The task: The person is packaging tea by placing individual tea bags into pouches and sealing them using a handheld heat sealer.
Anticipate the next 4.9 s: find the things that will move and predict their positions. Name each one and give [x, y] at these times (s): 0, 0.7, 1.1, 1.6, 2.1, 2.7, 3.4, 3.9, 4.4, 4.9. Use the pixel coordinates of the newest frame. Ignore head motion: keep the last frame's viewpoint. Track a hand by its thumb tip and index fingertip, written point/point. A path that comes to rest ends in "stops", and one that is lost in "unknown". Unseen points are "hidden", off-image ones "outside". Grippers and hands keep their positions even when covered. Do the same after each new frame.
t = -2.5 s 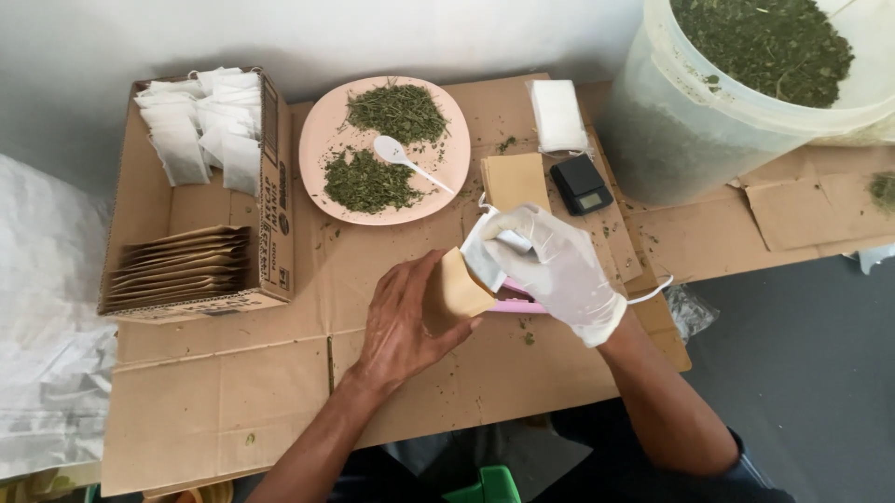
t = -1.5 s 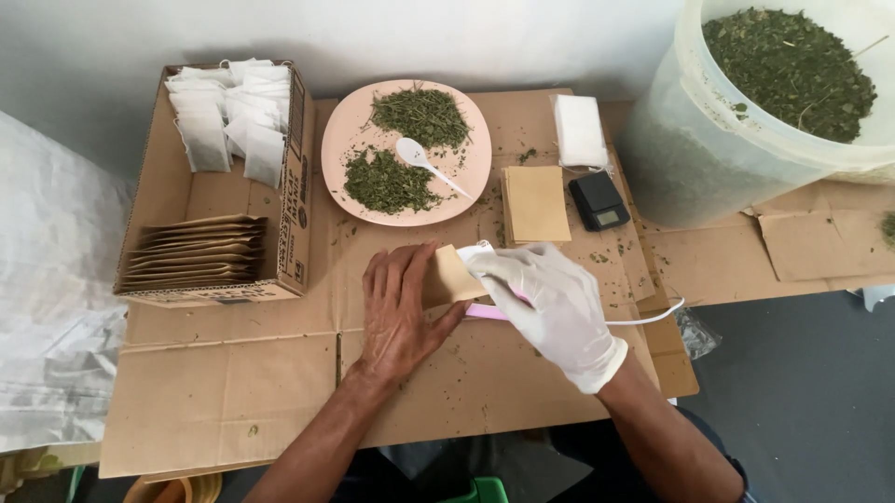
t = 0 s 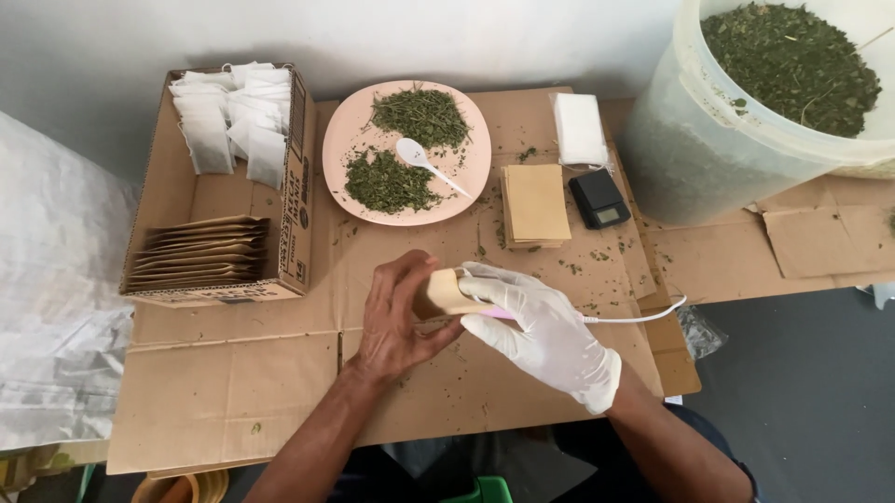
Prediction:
brown kraft paper pouch: [447, 292] [450, 288] [458, 308] [464, 311] [462, 302] [431, 287] [435, 293] [431, 286] [430, 289] [443, 290]
left hand: [464, 311]/[437, 258] [411, 275]/[400, 229] [419, 289]/[440, 267] [422, 296]/[430, 263] [402, 283]/[438, 257] [398, 283]/[411, 278] [395, 282]/[409, 287] [390, 281]/[410, 288] [390, 283]/[410, 285] [407, 292]/[425, 283]
right hand: [466, 321]/[457, 277] [475, 291]/[483, 231] [478, 325]/[488, 220] [469, 319]/[475, 227] [479, 311]/[489, 223] [485, 305]/[497, 211] [479, 291]/[475, 275] [473, 300]/[468, 289] [465, 307]/[485, 273] [471, 296]/[494, 306]

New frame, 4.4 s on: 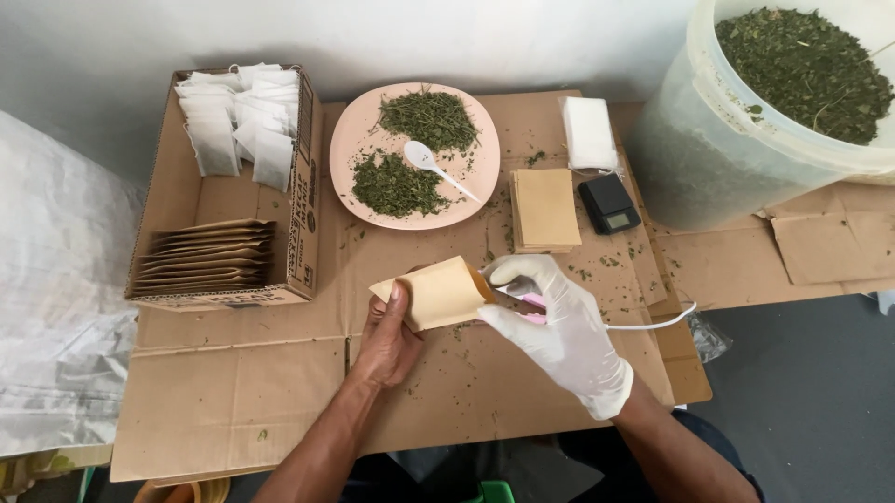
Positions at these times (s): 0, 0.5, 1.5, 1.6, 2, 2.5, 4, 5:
brown kraft paper pouch: [436, 293] [449, 294] [467, 346] [469, 350] [472, 342] [472, 343] [464, 341] [463, 293]
left hand: [396, 287]/[416, 289] [412, 296]/[431, 286] [453, 311]/[457, 292] [452, 309]/[457, 296] [457, 306]/[457, 298] [452, 306]/[456, 298] [445, 301]/[449, 295] [451, 311]/[452, 291]
right hand: [474, 312]/[494, 278] [480, 301]/[502, 311] [475, 310]/[473, 296] [473, 308]/[474, 303] [480, 313]/[474, 281] [486, 315]/[479, 284] [486, 301]/[475, 286] [505, 265]/[498, 244]

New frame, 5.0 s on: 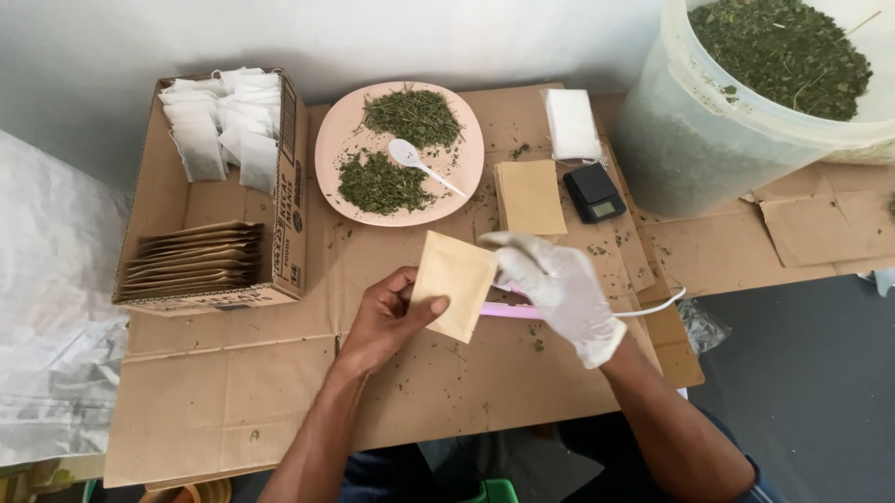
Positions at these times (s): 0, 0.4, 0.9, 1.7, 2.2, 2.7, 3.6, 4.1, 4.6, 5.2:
brown kraft paper pouch: [452, 286] [417, 267] [422, 273] [454, 299] [456, 300] [458, 299] [454, 313] [453, 316] stops
pink handheld heat sealer: [515, 303] [507, 300] [536, 271] [497, 277] [497, 275] [489, 278] [478, 282] stops
left hand: [441, 305]/[442, 286] [413, 285]/[409, 275] [415, 291]/[410, 284] [448, 314]/[448, 303] [449, 314]/[450, 304] [445, 303]/[446, 259] [446, 299]/[447, 263] stops
right hand: [489, 256]/[484, 237] [498, 321]/[506, 265] [526, 296]/[540, 250] [496, 302]/[498, 257] [497, 293]/[497, 256] [493, 290]/[489, 262] [490, 291]/[483, 264] [484, 292]/[480, 262] stops

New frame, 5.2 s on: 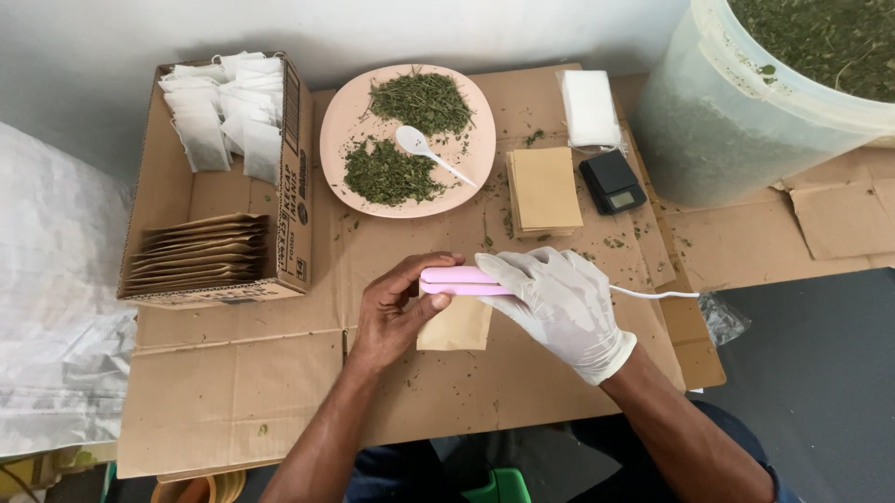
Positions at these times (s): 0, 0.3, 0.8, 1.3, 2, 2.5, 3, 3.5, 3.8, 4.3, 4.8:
brown kraft paper pouch: [454, 319] [454, 320] [453, 320] [451, 320] [453, 307] [457, 306] [457, 306] [459, 299] stops
pink handheld heat sealer: [478, 282] [478, 282] [479, 282] [481, 285] [488, 282] [491, 286] [493, 286] [493, 267] [491, 263] stops
left hand: [450, 296]/[450, 261] [450, 297]/[450, 262] [450, 297]/[451, 264] [452, 295]/[452, 262] [460, 299]/[455, 306] [459, 303]/[456, 304] [458, 306]/[456, 304] [424, 280]/[444, 300] [423, 276]/[445, 302] [425, 280]/[453, 292] [421, 279]/[448, 291]
right hand: [491, 293]/[481, 256] [490, 293]/[480, 258] [490, 292]/[479, 258] [486, 298]/[475, 264] [492, 292]/[485, 276] [500, 288]/[485, 287] [502, 289]/[486, 294] [493, 285]/[495, 249] [498, 277]/[492, 246] [499, 269]/[494, 239] [496, 267]/[493, 236]

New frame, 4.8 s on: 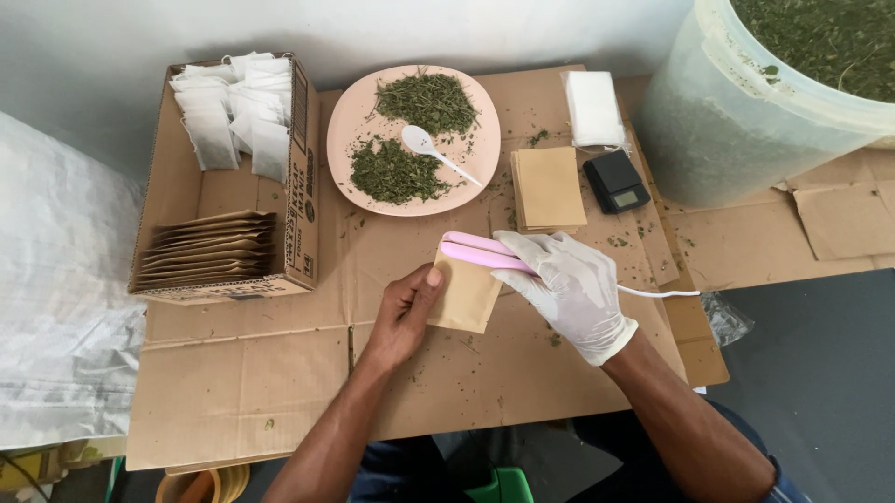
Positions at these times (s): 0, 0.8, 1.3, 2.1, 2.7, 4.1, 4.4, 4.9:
brown kraft paper pouch: [466, 291] [441, 265] [410, 255] [420, 267] [427, 264] [195, 166] [211, 204] [221, 215]
pink handheld heat sealer: [496, 256] [553, 223] [508, 280] [504, 289] stops
left hand: [426, 277]/[452, 289] [402, 262]/[431, 267] [368, 264]/[395, 264] [378, 281]/[412, 272] [359, 254]/[382, 216] [144, 161]/[148, 153] [173, 196]/[175, 192] [181, 200]/[184, 206]
right hand: [501, 263]/[498, 233] [538, 242]/[557, 195] [497, 291]/[501, 247] [468, 287]/[464, 268] [471, 272]/[473, 265] [612, 240]/[605, 208] [551, 284]/[545, 256] [526, 301]/[514, 285]

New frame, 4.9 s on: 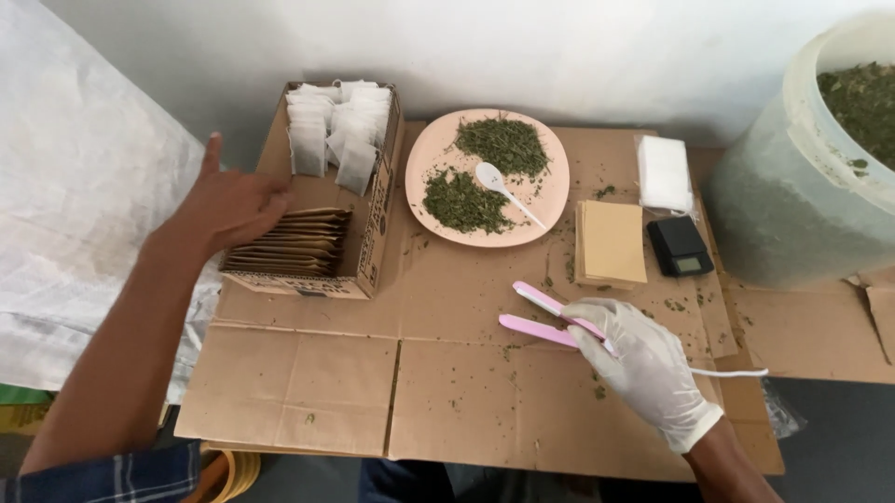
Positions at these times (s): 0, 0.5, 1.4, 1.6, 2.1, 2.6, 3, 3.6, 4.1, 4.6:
white tea bag: [355, 166] [355, 166] [355, 166] [355, 166] [355, 166] [364, 172] [359, 182] [380, 190] [517, 281] [545, 297]
left hand: [278, 193]/[275, 199] [333, 168]/[326, 170] [450, 305]/[429, 319] [450, 305]/[434, 317] [336, 147]/[328, 152] [365, 179]/[336, 184] [341, 183]/[337, 186] [379, 226]/[364, 205] [527, 318]/[523, 296] [535, 363]/[520, 288]
right hand: [579, 338]/[569, 321] [536, 378]/[528, 364] [526, 372]/[518, 352] [507, 377]/[498, 362] [511, 374]/[500, 358] [507, 376]/[494, 360] [510, 376]/[496, 360] [544, 318]/[522, 309] [532, 312]/[532, 290] [579, 293]/[572, 277]

